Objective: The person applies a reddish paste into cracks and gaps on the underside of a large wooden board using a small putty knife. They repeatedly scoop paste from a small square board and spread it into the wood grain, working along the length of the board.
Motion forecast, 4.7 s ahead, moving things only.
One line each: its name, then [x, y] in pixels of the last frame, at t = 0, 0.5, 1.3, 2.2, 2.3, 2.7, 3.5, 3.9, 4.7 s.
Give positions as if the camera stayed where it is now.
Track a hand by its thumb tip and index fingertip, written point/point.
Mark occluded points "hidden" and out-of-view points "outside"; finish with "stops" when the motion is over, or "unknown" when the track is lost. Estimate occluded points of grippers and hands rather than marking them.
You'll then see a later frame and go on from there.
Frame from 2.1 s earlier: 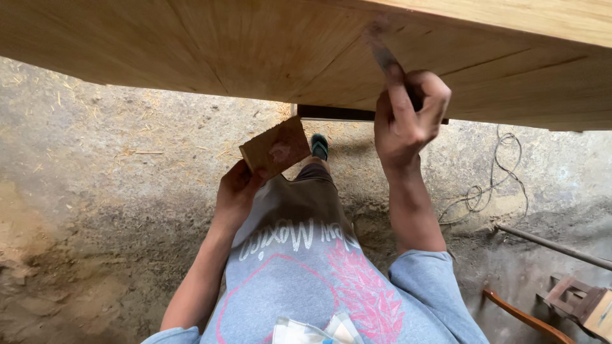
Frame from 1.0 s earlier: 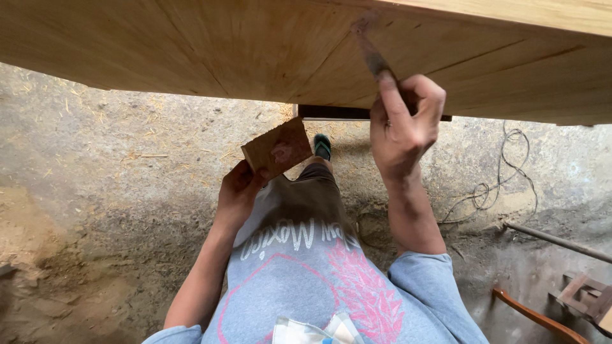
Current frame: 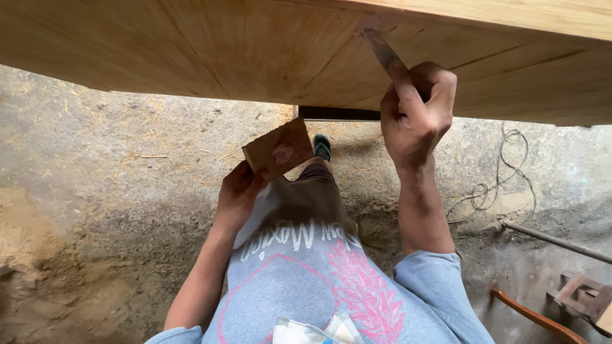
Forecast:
small metal putty knife: [392, 63] [386, 54] [388, 58] [389, 50] [399, 56] [397, 52] [390, 58] [379, 70] [437, 51]
right hand: [400, 85]/[395, 61] [391, 74]/[384, 60] [394, 75]/[386, 62] [394, 69]/[387, 54] [411, 67]/[397, 55] [406, 70]/[396, 51] [397, 77]/[390, 57] [388, 84]/[376, 69] [422, 48]/[421, 41]

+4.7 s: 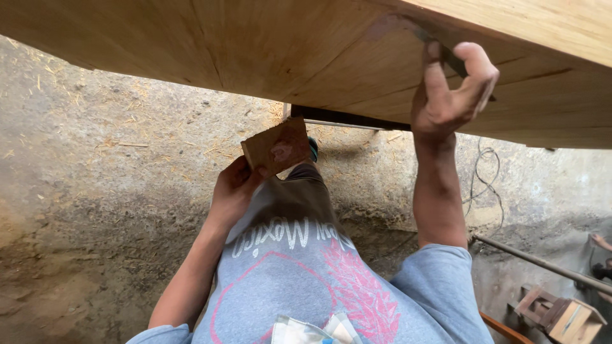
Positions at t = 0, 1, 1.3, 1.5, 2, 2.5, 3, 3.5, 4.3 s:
small metal putty knife: [445, 54] [447, 45] [441, 45] [439, 46] [414, 54] [387, 47] [418, 65] [428, 57] [433, 56]
right hand: [430, 51]/[432, 43] [442, 47]/[439, 39] [449, 55]/[437, 44] [436, 51]/[425, 43] [417, 70]/[417, 57] [388, 67]/[382, 51] [425, 74]/[416, 63] [433, 65]/[423, 50] [435, 65]/[429, 52]

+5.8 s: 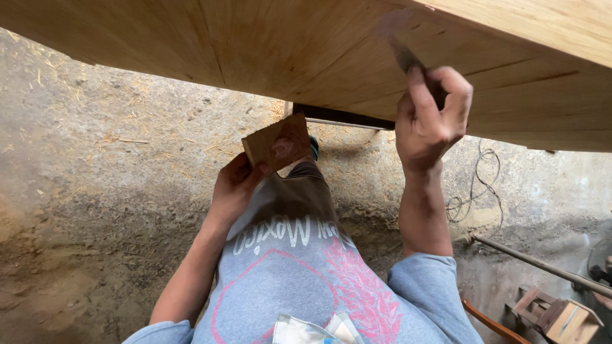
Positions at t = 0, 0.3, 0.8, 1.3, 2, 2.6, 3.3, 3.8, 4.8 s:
small wooden board with reddish paste: [277, 144] [278, 145] [276, 145] [278, 145] [280, 145] [274, 144] [279, 148] [258, 165] [207, 124]
small metal putty knife: [413, 65] [423, 49] [402, 59] [397, 68] [448, 59] [453, 51] [395, 163] [359, 163] [287, 81]
left hand: [265, 167]/[265, 159] [266, 167]/[266, 159] [264, 166]/[264, 159] [265, 166]/[266, 159] [267, 167]/[267, 159] [261, 165]/[261, 157] [265, 169]/[265, 162] [244, 186]/[243, 177] [184, 143]/[188, 135]
right hand: [420, 80]/[415, 68] [426, 67]/[420, 45] [405, 77]/[398, 55] [396, 83]/[387, 65] [431, 54]/[429, 46] [438, 47]/[442, 42] [396, 171]/[397, 163] [361, 167]/[360, 158] [294, 87]/[293, 79]

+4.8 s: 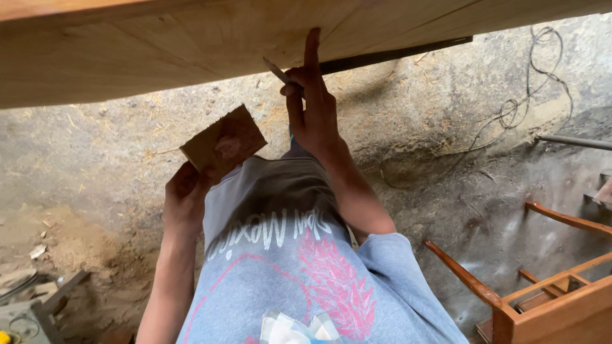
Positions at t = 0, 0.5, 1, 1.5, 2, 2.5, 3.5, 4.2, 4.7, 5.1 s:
small wooden board with reddish paste: [224, 143] [227, 146] [231, 143] [228, 133] [232, 114] [201, 127] [71, 180] [22, 169] [5, 174] outside
small metal putty knife: [284, 78] [302, 83] [297, 82] [328, 90] [295, 121] [301, 104] [137, 159] [57, 172] [23, 125] outside
left hand: [210, 171]/[211, 160] [216, 172]/[217, 161] [221, 169]/[223, 161] [216, 164]/[221, 151] [217, 151]/[224, 137] [193, 160]/[200, 146] [74, 212]/[80, 195] [29, 206]/[39, 184] outside/[12, 191] outside/[8, 203]
right hand: [293, 81]/[290, 73] [310, 81]/[306, 81] [307, 83]/[305, 78] [333, 101]/[332, 89] [307, 127]/[305, 119] [303, 113]/[301, 102] [148, 155]/[126, 152] [82, 177]/[51, 171] [44, 126]/[20, 135] outside

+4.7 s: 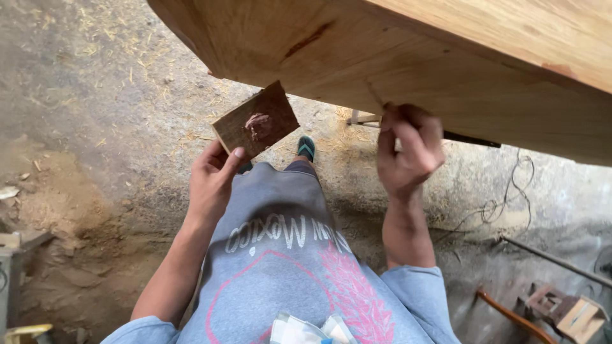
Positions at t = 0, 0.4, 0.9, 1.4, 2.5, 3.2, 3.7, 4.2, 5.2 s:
small wooden board with reddish paste: [256, 123] [244, 128] [232, 131] [233, 129] [230, 127] [236, 127] [235, 129] [233, 128] [240, 130]
small metal putty knife: [383, 104] [411, 63] [426, 67] [425, 63] [412, 70] [417, 66] [415, 65] [402, 69] [404, 68]
left hand: [240, 152]/[242, 138] [226, 156]/[232, 147] [216, 158]/[221, 147] [216, 156]/[223, 146] [212, 155]/[218, 145] [218, 156]/[222, 145] [217, 155]/[222, 145] [216, 155]/[221, 146] [223, 157]/[229, 146]
right hand: [390, 110]/[389, 111] [416, 78]/[415, 66] [433, 74]/[424, 60] [428, 74]/[421, 59] [422, 83]/[411, 67] [415, 78]/[409, 62] [419, 80]/[412, 63] [400, 81]/[389, 63] [410, 79]/[406, 70]

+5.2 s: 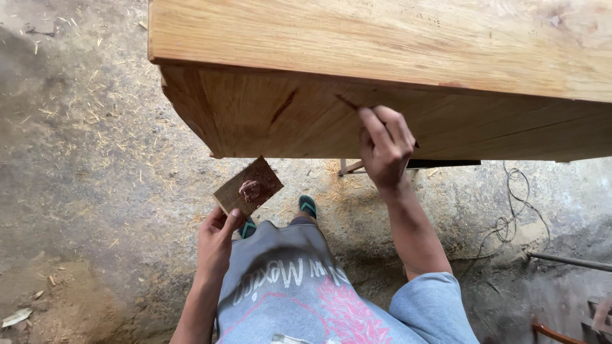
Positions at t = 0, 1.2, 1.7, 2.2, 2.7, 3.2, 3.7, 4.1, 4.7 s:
small wooden board with reddish paste: [248, 188] [244, 189] [242, 190] [244, 190] [182, 200] [190, 210] [202, 218] [169, 222] [99, 227]
small metal putty knife: [361, 111] [356, 110] [368, 99] [356, 105] [318, 183] [316, 193] [326, 191] [312, 203] [266, 232]
left hand: [237, 212]/[240, 204] [232, 213]/[236, 205] [230, 213]/[234, 204] [232, 211]/[235, 204] [176, 224]/[178, 216] [185, 236]/[183, 228] [198, 243]/[195, 234] [158, 251]/[160, 241] [76, 257]/[86, 247]
right hand: [369, 117]/[363, 111] [366, 112]/[358, 107] [379, 106]/[372, 102] [370, 120]/[360, 111] [317, 190]/[317, 176] [318, 195]/[318, 191] [318, 196]/[322, 193] [300, 206]/[308, 213] [255, 240]/[252, 234]

